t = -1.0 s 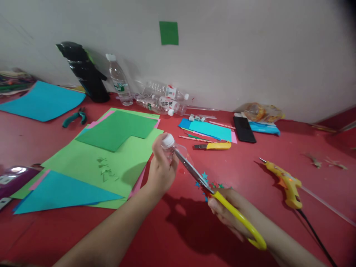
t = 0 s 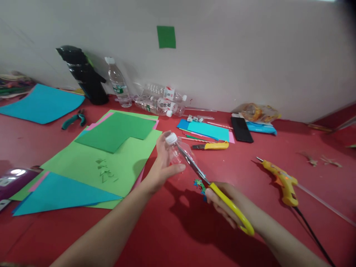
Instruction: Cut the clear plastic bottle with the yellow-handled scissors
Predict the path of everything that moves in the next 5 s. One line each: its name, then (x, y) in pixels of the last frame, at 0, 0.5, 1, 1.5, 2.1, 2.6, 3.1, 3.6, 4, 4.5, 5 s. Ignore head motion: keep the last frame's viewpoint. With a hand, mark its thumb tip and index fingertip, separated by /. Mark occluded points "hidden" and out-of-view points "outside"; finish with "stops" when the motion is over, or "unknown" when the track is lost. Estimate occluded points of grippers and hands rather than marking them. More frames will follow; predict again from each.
yellow-handled scissors: (213, 187) (214, 186) (219, 182) (218, 183) (214, 186) (219, 191) (215, 194) stops
clear plastic bottle top with white cap: (170, 151) (166, 148) (173, 150) (169, 148) (169, 150) (162, 147) (168, 151) (170, 151) (169, 152) (170, 152) (168, 150)
right hand: (201, 189)/(210, 202) (201, 190)/(215, 200) (207, 183)/(217, 198) (206, 185)/(215, 198) (202, 190)/(217, 199) (209, 204)/(219, 204) (209, 205)/(219, 212) (209, 200)/(219, 212) (207, 202)/(219, 212) (207, 199)/(216, 211) (204, 200)/(218, 211)

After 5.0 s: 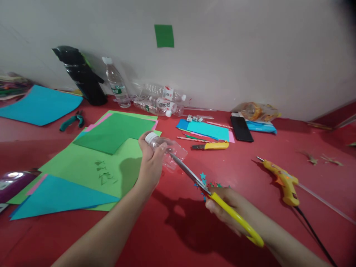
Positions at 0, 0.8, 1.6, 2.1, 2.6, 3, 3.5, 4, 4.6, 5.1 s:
yellow-handled scissors: (214, 196) (215, 197) (216, 197) (215, 197) (216, 195) (217, 195) (217, 196) (217, 195) (217, 187) (215, 187)
clear plastic bottle top with white cap: (167, 151) (168, 151) (172, 151) (175, 155) (176, 155) (176, 156) (175, 156) (175, 156) (166, 149) (170, 152)
left hand: (166, 142)/(154, 135) (168, 143)/(153, 134) (173, 147)/(159, 135) (174, 150)/(163, 137) (178, 157)/(167, 138) (178, 156)/(167, 138) (176, 156)/(166, 138) (175, 157)/(166, 138) (168, 144)/(155, 128) (166, 150)/(161, 132)
right hand: (205, 202)/(219, 212) (208, 202)/(221, 211) (208, 202)/(219, 213) (207, 199)/(216, 211) (209, 199)/(215, 214) (207, 199)/(218, 212) (205, 200)/(222, 211) (205, 199)/(222, 210) (201, 192)/(217, 201) (203, 191)/(215, 200)

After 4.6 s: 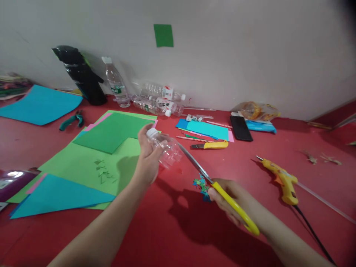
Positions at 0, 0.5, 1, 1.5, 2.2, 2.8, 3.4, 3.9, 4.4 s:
yellow-handled scissors: (216, 186) (215, 186) (216, 190) (216, 196) stops
clear plastic bottle top with white cap: (166, 148) (170, 151) (165, 151) (168, 150) (171, 152) (169, 150) (171, 151) (174, 153) (174, 153)
left hand: (167, 143)/(155, 127) (166, 149)/(160, 131) (164, 142)/(154, 131) (165, 140)/(155, 134) (168, 143)/(157, 133) (166, 142)/(155, 132) (169, 143)/(156, 132) (175, 148)/(163, 135) (175, 150)/(163, 135)
right hand: (201, 190)/(216, 200) (202, 190)/(215, 199) (204, 200)/(217, 203) (209, 207)/(220, 212) (203, 203)/(219, 211) (201, 202)/(220, 210) (205, 202)/(219, 213) (206, 200)/(214, 214) (205, 199)/(215, 213)

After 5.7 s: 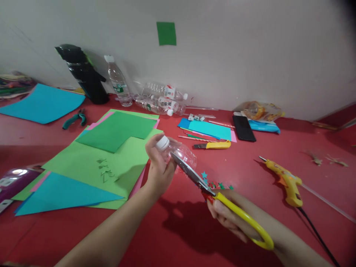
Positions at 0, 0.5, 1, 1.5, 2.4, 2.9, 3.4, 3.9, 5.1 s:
yellow-handled scissors: (220, 197) (220, 196) (219, 195) (220, 197) (219, 193) (221, 184) (218, 184) (219, 182) (227, 194)
clear plastic bottle top with white cap: (177, 155) (176, 154) (177, 154) (178, 156) (179, 155) (175, 154) (178, 155) (174, 154) (167, 147)
left hand: (178, 153)/(166, 137) (178, 154)/(165, 136) (178, 154)/(165, 136) (179, 155)/(165, 136) (179, 153)/(168, 135) (174, 146)/(163, 132) (169, 147)/(168, 132) (164, 149)/(164, 132) (163, 139)/(155, 129)
right hand: (211, 201)/(218, 216) (211, 199)/(217, 215) (211, 199)/(218, 213) (205, 201)/(221, 215) (209, 196)/(217, 212) (210, 187)/(220, 200) (204, 188)/(214, 197) (208, 186)/(218, 197) (219, 205)/(232, 211)

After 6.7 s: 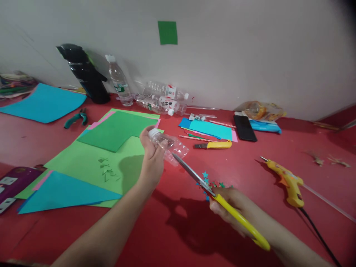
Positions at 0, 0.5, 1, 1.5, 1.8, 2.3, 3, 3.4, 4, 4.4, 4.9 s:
yellow-handled scissors: (219, 198) (218, 198) (218, 198) (218, 197) (218, 195) (219, 196) (220, 196) (220, 195) (221, 195) (222, 187) (218, 190)
clear plastic bottle top with white cap: (170, 147) (173, 148) (179, 153) (178, 152) (182, 155) (181, 154) (182, 156) (182, 155) (176, 150) stops
left hand: (167, 139)/(155, 129) (173, 140)/(159, 130) (176, 147)/(166, 134) (175, 147)/(165, 132) (180, 153)/(172, 136) (178, 153)/(170, 135) (179, 156)/(172, 137) (180, 156)/(171, 137) (173, 144)/(161, 131) (168, 147)/(164, 131) (173, 150)/(162, 132)
right hand: (210, 201)/(225, 212) (211, 204)/(223, 214) (208, 202)/(218, 215) (207, 201)/(220, 213) (209, 200)/(219, 213) (207, 199)/(219, 212) (207, 198)/(221, 212) (209, 199)/(225, 211) (212, 199)/(222, 211) (210, 191)/(221, 204) (206, 196)/(221, 205)

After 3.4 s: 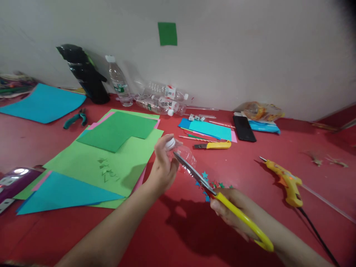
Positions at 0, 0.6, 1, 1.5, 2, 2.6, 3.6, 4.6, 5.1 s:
yellow-handled scissors: (220, 196) (221, 196) (221, 187) (218, 190) (222, 194) stops
clear plastic bottle top with white cap: (181, 156) (175, 151) (173, 152) (173, 152) (163, 146) (173, 151) stops
left hand: (180, 157)/(171, 138) (173, 145)/(161, 132) (168, 148)/(164, 131) (173, 150)/(162, 133) (164, 139)/(151, 130) (172, 144)/(159, 133) (171, 144)/(158, 133) (175, 146)/(160, 133) (172, 145)/(160, 132)
right hand: (209, 199)/(224, 212) (211, 199)/(221, 211) (210, 191)/(221, 204) (206, 197)/(221, 206) (214, 207)/(223, 208) (213, 208)/(221, 213) (211, 202)/(222, 211) (210, 200)/(222, 211) (209, 199)/(223, 211)

